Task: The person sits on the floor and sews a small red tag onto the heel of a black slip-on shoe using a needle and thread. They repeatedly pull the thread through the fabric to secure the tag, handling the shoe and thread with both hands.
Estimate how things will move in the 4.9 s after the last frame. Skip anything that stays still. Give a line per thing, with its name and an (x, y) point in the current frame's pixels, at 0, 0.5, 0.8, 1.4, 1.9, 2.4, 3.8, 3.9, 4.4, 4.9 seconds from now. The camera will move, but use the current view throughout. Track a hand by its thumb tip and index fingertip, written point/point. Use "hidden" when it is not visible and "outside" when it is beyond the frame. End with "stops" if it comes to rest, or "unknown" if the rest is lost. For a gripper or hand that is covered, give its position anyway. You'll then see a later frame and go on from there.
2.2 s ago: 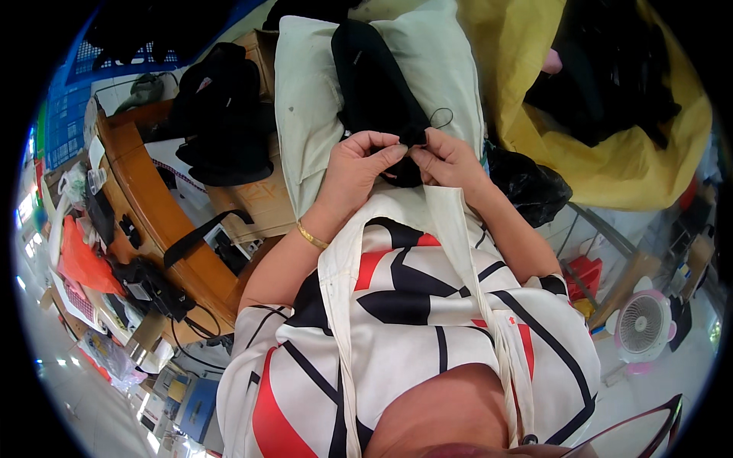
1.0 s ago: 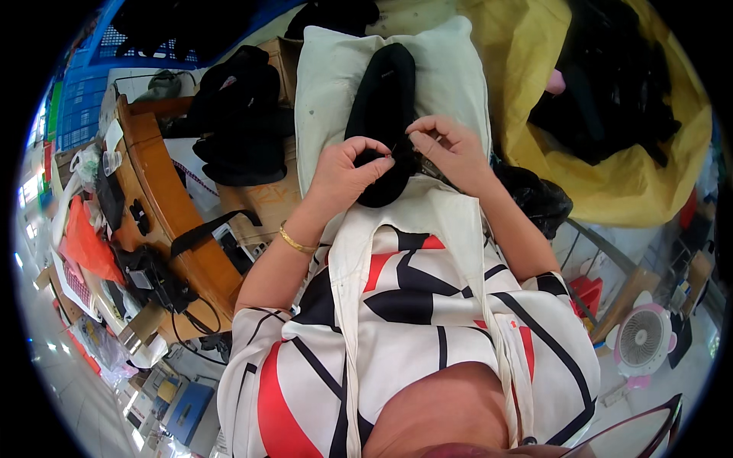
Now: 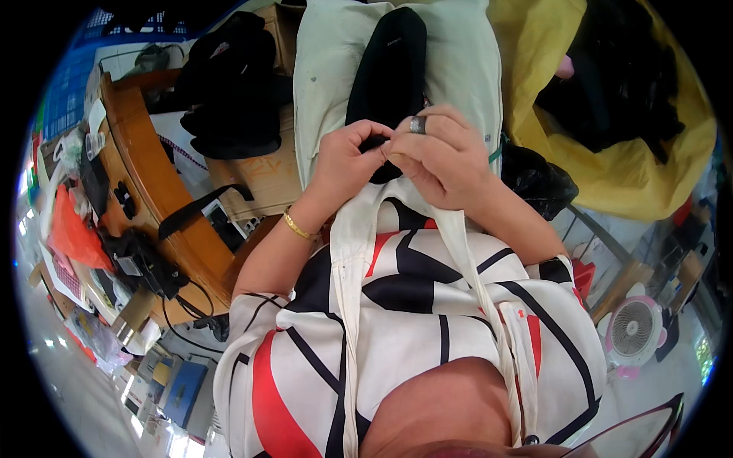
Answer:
needle with black thread: (388, 140) (540, 146) (509, 140) (393, 142) (390, 143) (374, 134) (396, 144) (395, 145) (393, 146) (388, 145)
left hand: (392, 147)/(392, 139) (377, 163)/(387, 152) (368, 162)/(384, 149) (376, 161)/(387, 150) (371, 162)/(385, 151) (376, 166)/(386, 152) (380, 151)/(378, 139) stops
right hand: (396, 143)/(403, 138) (594, 125)/(577, 131) (531, 110)/(522, 103) (414, 148)/(405, 140) (408, 145)/(401, 139) (391, 129)/(391, 125) (411, 153)/(408, 146) (412, 155)/(407, 147) (412, 158)/(406, 149) (397, 151)/(406, 146)

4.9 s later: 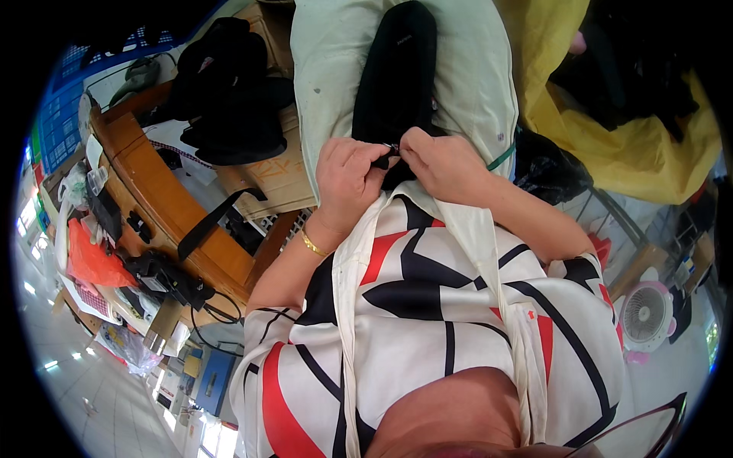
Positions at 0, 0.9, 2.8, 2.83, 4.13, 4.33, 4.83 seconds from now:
black slip-on shoe: (395, 86) (398, 77) (396, 142) (397, 146) (346, 116) (351, 111) (349, 110)
needle with black thread: (395, 149) (382, 144) (381, 71) (389, 77) (537, 62) (516, 62) (324, 36)
left hand: (384, 158)/(385, 150) (374, 170)/(388, 151) (388, 154)/(385, 149) (388, 153)/(385, 149) (298, 24)/(290, 19) (311, 61)/(288, 75) (330, 89)/(312, 82)
right hand: (405, 155)/(413, 148) (392, 143)/(394, 140) outside outside (569, 37)/(563, 33) (540, 42)/(533, 37) (345, 78)/(336, 57)

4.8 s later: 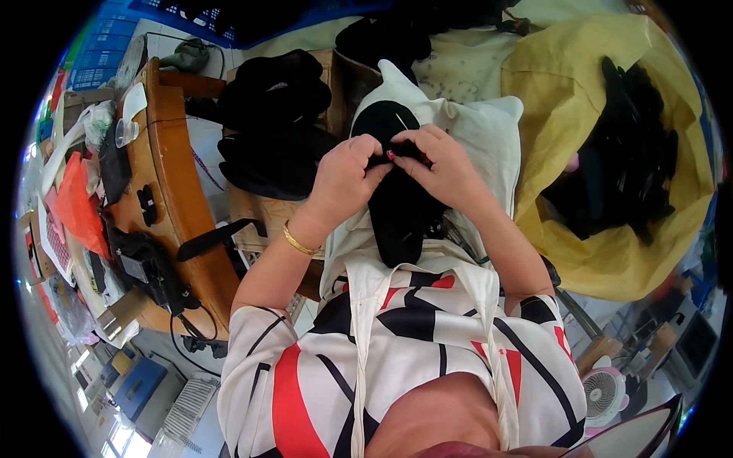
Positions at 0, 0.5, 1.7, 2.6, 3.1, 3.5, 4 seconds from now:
needle with black thread: (401, 121) (412, 138) (432, 164) (436, 164) (442, 146) (458, 171) (503, 228)
left hand: (386, 166)/(377, 155) (394, 154)/(385, 145) (380, 133)/(374, 140) (381, 133)/(376, 143) (380, 133)/(373, 140) (380, 141)/(373, 142) (440, 176)/(391, 143)
right hand: (404, 163)/(402, 143) (401, 171)/(412, 154) (426, 172)/(435, 160) (438, 169)/(451, 165) (464, 124)/(461, 149) (473, 160)/(466, 170) (510, 221)/(503, 227)

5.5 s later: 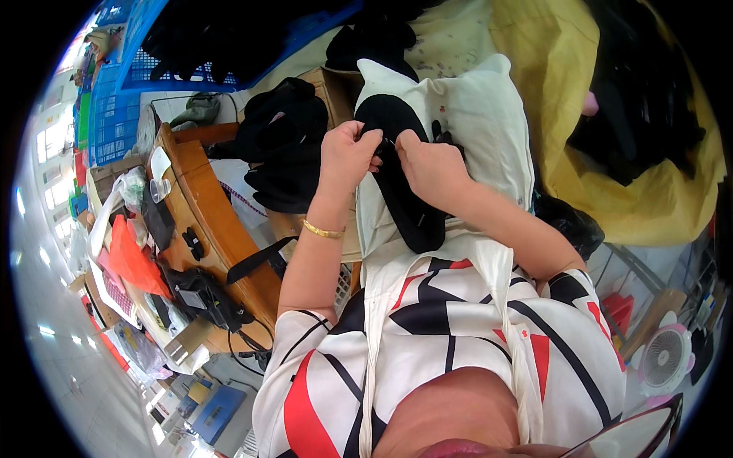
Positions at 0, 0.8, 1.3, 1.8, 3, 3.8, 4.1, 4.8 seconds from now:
needle with black thread: (391, 142) (388, 139) (388, 137) (391, 141) (380, 124) (435, 129) (422, 101) (435, 131)
left hand: (380, 131)/(376, 138) (382, 132)/(378, 142) (382, 130)/(379, 141) (382, 130)/(379, 141) (388, 133)/(388, 139) (386, 132)/(381, 137) (380, 143)/(382, 129) (398, 149)/(395, 131)
right hand: (407, 156)/(409, 150) (407, 151)/(407, 146) (401, 149)/(406, 145) (408, 148)/(405, 142) (392, 117)/(395, 120) (453, 128)/(448, 114) (430, 100)/(432, 101) (447, 115)/(445, 132)

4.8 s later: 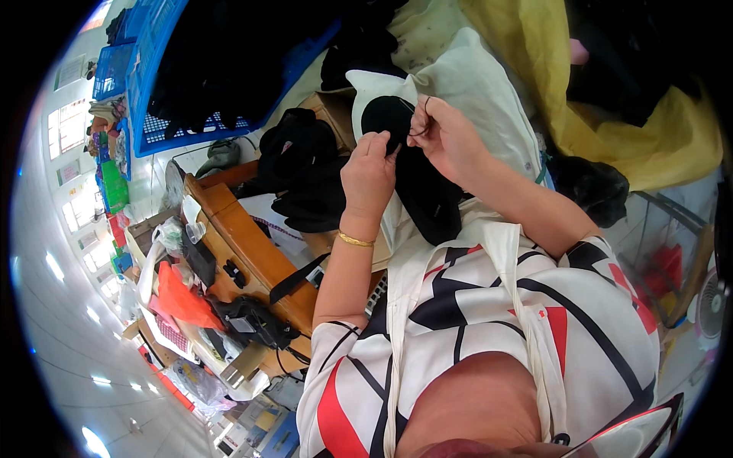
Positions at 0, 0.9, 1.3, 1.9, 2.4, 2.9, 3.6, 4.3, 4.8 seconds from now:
black slip-on shoe: (417, 177) (430, 192) (440, 213) (458, 218) (454, 223) (456, 220) (466, 213) (467, 210) (464, 220)
needle with black thread: (417, 121) (441, 162) (477, 160) (525, 157) (466, 184) (467, 183) (536, 164) (551, 272) (491, 232)
left hand: (395, 148)/(386, 132) (429, 151)/(422, 145) (444, 180)/(450, 157) (463, 195)/(457, 197) (458, 190)/(454, 192) (463, 196)/(462, 193) (465, 193)/(446, 195) (468, 189)/(458, 163) (467, 190)/(465, 195)
right hand: (423, 103)/(425, 119) (450, 156)/(452, 177) (488, 160)/(486, 158) (536, 156)/(531, 153) (479, 180)/(481, 177) (478, 170)/(477, 172) (542, 139)/(541, 143) (574, 300)/(565, 275) (507, 237)/(503, 236)

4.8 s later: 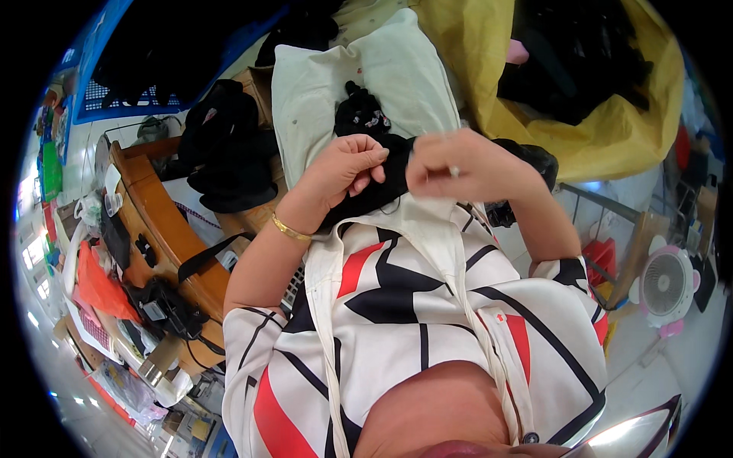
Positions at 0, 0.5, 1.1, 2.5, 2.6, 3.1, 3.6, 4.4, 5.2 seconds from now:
black slip-on shoe: (378, 183) (374, 187) (381, 177) (376, 162) (375, 163) (372, 174) (371, 175) (380, 163) (340, 123)
needle with black thread: (405, 183) (387, 155) (454, 125) (405, 83) (403, 83) (399, 86) (399, 86) (418, 98) hidden
small thread snips: hidden hidden hidden (445, 143) (443, 135) (388, 142) (385, 142) (418, 162) (418, 162)
left hand: (383, 151)/(381, 157) (382, 155)/(379, 159) (382, 157)/(380, 157) (370, 127)/(371, 134) (370, 127)/(371, 135) (373, 130)/(372, 137) (375, 131)/(374, 137) (371, 160)/(367, 161) (353, 147)/(349, 139)
right hand: (423, 190)/(418, 186) (400, 156)/(401, 152) (460, 100)/(458, 105) (449, 151)/(452, 138) (445, 142)/(450, 128) (398, 148)/(415, 140) (397, 148)/(414, 142) (433, 75)/(429, 80) (394, 111)/(406, 122)

